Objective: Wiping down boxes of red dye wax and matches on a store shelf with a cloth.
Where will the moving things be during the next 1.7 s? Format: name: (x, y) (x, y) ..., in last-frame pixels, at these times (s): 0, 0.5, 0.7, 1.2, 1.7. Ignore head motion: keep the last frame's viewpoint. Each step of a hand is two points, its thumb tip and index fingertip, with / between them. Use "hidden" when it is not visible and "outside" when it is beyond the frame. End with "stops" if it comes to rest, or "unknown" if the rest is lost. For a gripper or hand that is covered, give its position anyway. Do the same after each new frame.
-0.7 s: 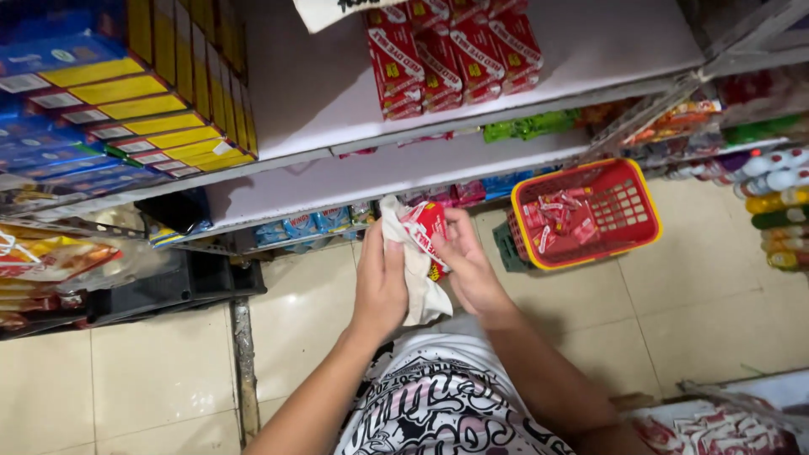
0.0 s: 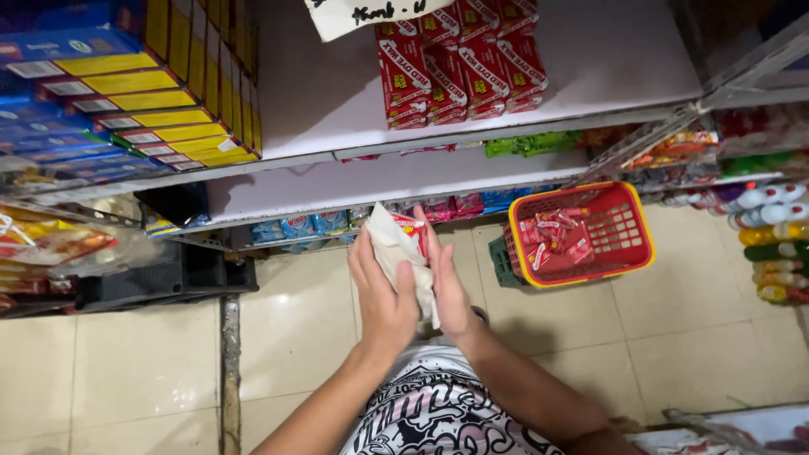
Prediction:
red dye wax box: (412, 236) (506, 183) (503, 189) (487, 167) (452, 70)
white cloth: (402, 259) (500, 291) (501, 291) (495, 268) (431, 186)
left hand: (406, 262)/(371, 228) (512, 291)/(495, 264) (500, 266)/(468, 239) (498, 241)/(455, 199) (421, 136)/(390, 111)
right hand: (448, 243)/(415, 207) (528, 190)/(511, 154) (537, 200)/(522, 156) (520, 177)/(512, 143) (456, 85)/(481, 52)

